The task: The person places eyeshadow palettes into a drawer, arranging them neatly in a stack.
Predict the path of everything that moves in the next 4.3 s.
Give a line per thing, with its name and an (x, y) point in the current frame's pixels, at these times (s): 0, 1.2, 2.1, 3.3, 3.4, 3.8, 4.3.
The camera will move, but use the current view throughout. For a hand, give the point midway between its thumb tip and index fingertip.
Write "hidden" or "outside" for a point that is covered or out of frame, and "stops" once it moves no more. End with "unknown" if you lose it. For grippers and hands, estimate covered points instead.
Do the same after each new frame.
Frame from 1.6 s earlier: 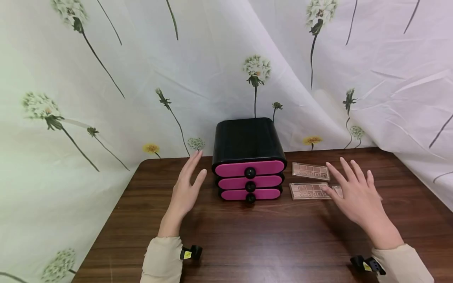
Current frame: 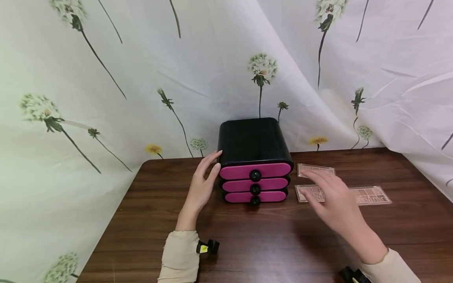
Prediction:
pink drawer with black knob: (256, 171) (255, 171) (256, 174) (256, 182) (256, 183) stops
right hand: (292, 180) (246, 178) (246, 183) (249, 198) (249, 200) (249, 206) (249, 210)

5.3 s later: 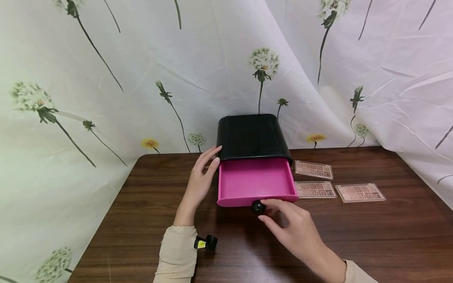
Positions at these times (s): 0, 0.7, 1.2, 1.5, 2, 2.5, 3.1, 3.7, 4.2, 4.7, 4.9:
right hand: (252, 210) (284, 212) (307, 208) (324, 203) (344, 196) (353, 194) (351, 195) (352, 195) (353, 196) (351, 194) (350, 193)

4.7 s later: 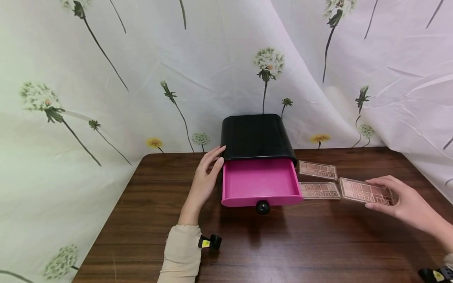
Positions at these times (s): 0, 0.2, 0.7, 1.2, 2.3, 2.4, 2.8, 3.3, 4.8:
eyeshadow palette in clear case: (367, 193) (366, 192) (358, 192) (341, 191) (292, 180) (288, 181) (276, 181) (269, 182) (261, 185)
right hand: (356, 195) (355, 194) (348, 194) (332, 193) (282, 180) (278, 180) (267, 181) (259, 182) (279, 176)

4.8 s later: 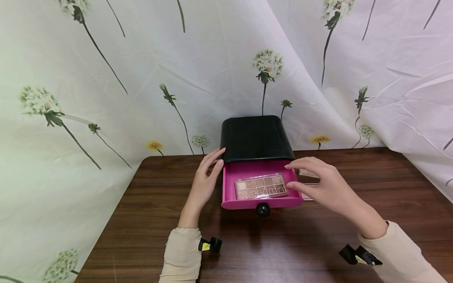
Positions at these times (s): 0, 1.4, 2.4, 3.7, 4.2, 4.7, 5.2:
eyeshadow palette in clear case: (311, 193) (311, 193) (320, 192) (322, 192) (328, 189) (333, 187) (334, 184)
right hand: (278, 178) (319, 187) (317, 192) (318, 192) (326, 192) (333, 192) (335, 189)

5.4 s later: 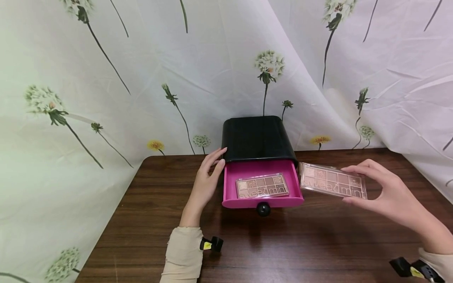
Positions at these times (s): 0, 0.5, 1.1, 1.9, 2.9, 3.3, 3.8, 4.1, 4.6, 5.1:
eyeshadow palette in clear case: (333, 182) (314, 183) (293, 183) (279, 182) (268, 185) stops
right hand: (334, 187) (315, 187) (293, 186) (279, 180) (269, 181) (273, 178) (291, 174) (301, 174) (312, 174) (316, 174)

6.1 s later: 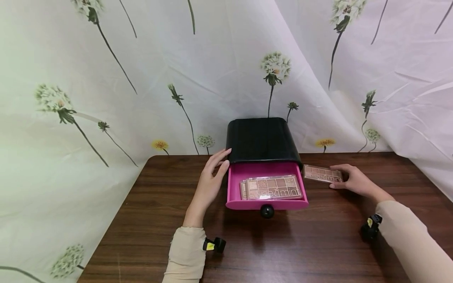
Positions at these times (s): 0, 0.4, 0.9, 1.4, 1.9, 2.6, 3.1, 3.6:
eyeshadow palette in clear case: (323, 175) (323, 174) (325, 178) (332, 181) (337, 184) (338, 183) (327, 186) (309, 185)
right hand: (320, 176) (319, 176) (320, 180) (329, 184) (333, 188) (336, 187) (322, 187) (302, 185)

